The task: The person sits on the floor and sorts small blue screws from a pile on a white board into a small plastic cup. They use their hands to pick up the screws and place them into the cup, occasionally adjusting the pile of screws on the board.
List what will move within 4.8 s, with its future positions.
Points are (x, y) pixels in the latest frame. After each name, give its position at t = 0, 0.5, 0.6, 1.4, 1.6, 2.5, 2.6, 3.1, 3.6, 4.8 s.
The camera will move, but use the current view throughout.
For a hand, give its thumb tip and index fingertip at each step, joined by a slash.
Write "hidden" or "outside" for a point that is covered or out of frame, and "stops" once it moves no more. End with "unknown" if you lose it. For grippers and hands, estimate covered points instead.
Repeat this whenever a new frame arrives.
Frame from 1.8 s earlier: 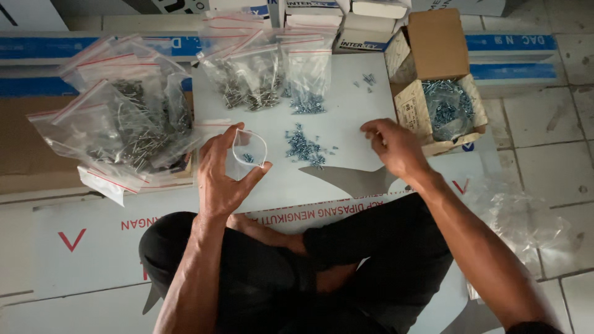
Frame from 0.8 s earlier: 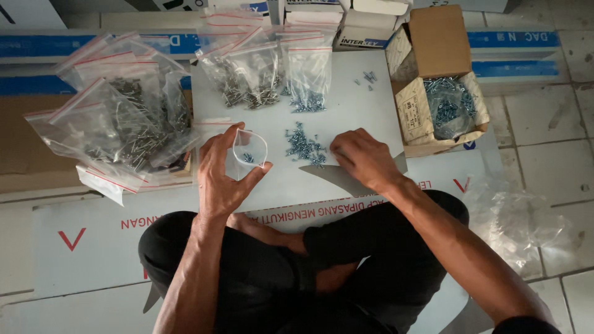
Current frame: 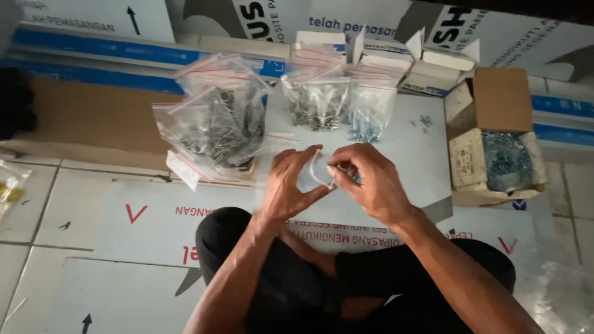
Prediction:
left hand: (334, 191)/(319, 146) (328, 183)/(309, 141) (330, 182)/(309, 140) (333, 185)/(315, 143) (337, 187)/(319, 145) (329, 184)/(308, 143) (329, 185)/(309, 143) (329, 184)/(309, 142) (329, 187)/(309, 144) (332, 187)/(313, 147)
right hand: (333, 170)/(330, 160) (388, 179)/(381, 165) (379, 181)/(371, 168) (381, 168)/(380, 165) (363, 168)/(363, 161) (373, 174)/(371, 167) (373, 173)/(371, 168) (391, 167)/(387, 161) (377, 163)/(372, 157) (346, 158)/(343, 150)

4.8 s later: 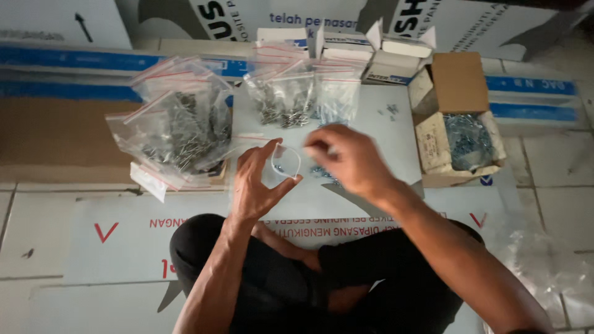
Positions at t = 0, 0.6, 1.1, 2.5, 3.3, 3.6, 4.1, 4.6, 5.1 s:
right hand: (308, 150)/(305, 142) (348, 172)/(339, 157) (353, 165)/(350, 160) (303, 158)/(297, 147) (339, 161)/(339, 157) (343, 153)/(343, 145) (340, 156)/(338, 145) (311, 142)/(303, 136) (337, 149)/(325, 142)

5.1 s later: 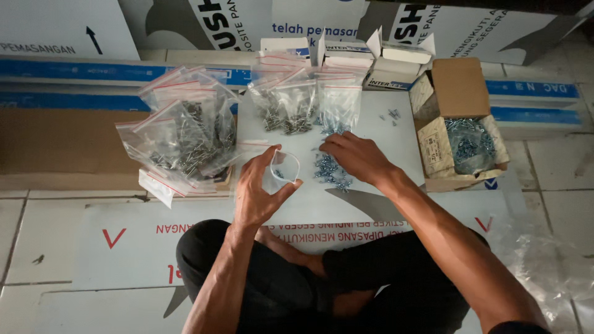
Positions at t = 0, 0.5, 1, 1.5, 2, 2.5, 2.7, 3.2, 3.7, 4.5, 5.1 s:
small clear zip bag: (283, 170) (283, 169) (283, 169) (283, 169) (278, 168) (262, 161) (262, 160) (280, 165) (277, 163) (285, 148) (286, 142)
left hand: (300, 185)/(276, 146) (301, 186)/(277, 146) (300, 185)/(276, 146) (297, 186)/(274, 148) (298, 183)/(274, 145) (275, 165)/(258, 136) (272, 162)/(264, 137) (299, 180)/(277, 143) (297, 178)/(272, 141) (304, 159)/(285, 111) (308, 155)/(287, 132)
right hand: (335, 156)/(324, 149) (342, 163)/(342, 159) (345, 164)/(349, 160) (296, 154)/(294, 155) (309, 146)/(309, 141) (318, 152)/(314, 154) (320, 153)/(319, 155) (319, 143)/(321, 137) (334, 155)/(331, 150) (292, 137)/(294, 131) (359, 173)/(348, 162)

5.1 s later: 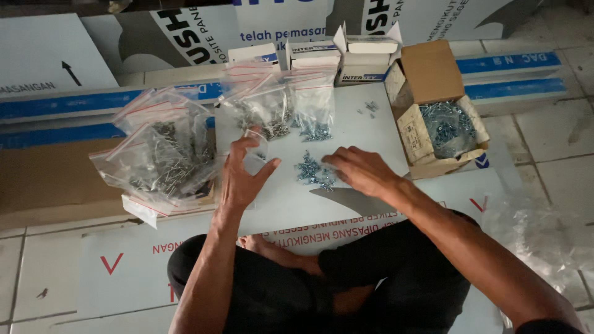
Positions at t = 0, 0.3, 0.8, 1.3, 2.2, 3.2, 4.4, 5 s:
left hand: (281, 164)/(257, 144) (275, 165)/(262, 143) (279, 166)/(259, 146) (277, 166)/(258, 144) (280, 166)/(260, 152) (277, 165)/(254, 144) (264, 158)/(250, 139) (262, 170)/(260, 133)
right hand: (339, 174)/(328, 164) (338, 170)/(335, 166) (338, 166)/(337, 164) (336, 169)/(336, 164) (340, 173)/(336, 165) (341, 177)/(337, 171) stops

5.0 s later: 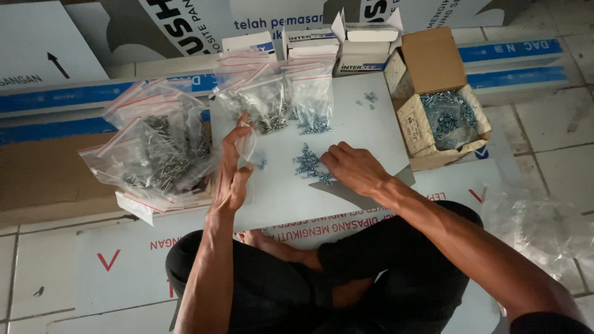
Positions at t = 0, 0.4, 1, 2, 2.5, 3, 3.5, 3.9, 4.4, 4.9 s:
small clear zip bag: (251, 154) (254, 150) (250, 157) (264, 151) (258, 148) stops
left hand: (255, 163)/(253, 125) (269, 158)/(256, 134) (260, 169)/(250, 127) (263, 160)/(253, 122) (273, 160)/(259, 132) (271, 162)/(252, 133) (266, 156)/(249, 132) (268, 156)/(250, 132) stops
right hand: (334, 166)/(331, 162) (304, 137)/(305, 130) (286, 128)/(280, 124) (328, 150)/(326, 146) (323, 147)/(320, 130) (259, 141)/(250, 123) (336, 160)/(328, 154) (331, 164)/(327, 160) (327, 155)/(327, 149) (326, 153)/(322, 151)

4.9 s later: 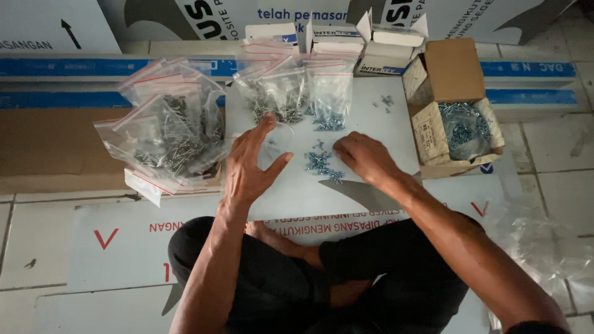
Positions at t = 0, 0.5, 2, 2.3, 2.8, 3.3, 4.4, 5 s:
small clear zip bag: (278, 142) (278, 143) (287, 139) (284, 140) (278, 144) (277, 145) (275, 141) (292, 143)
left hand: (291, 154)/(273, 123) (293, 155)/(275, 123) (301, 153)/(289, 110) (301, 157)/(289, 118) (294, 161)/(278, 120) (295, 159)/(277, 118) (252, 137)/(265, 110) (289, 159)/(285, 110)
right hand: (341, 153)/(337, 151) (336, 151)/(335, 143) (336, 160)/(332, 152) (343, 154)/(340, 148) (316, 135)/(314, 125) (326, 140)/(326, 138) (356, 170)/(351, 166) (356, 176)/(348, 170)

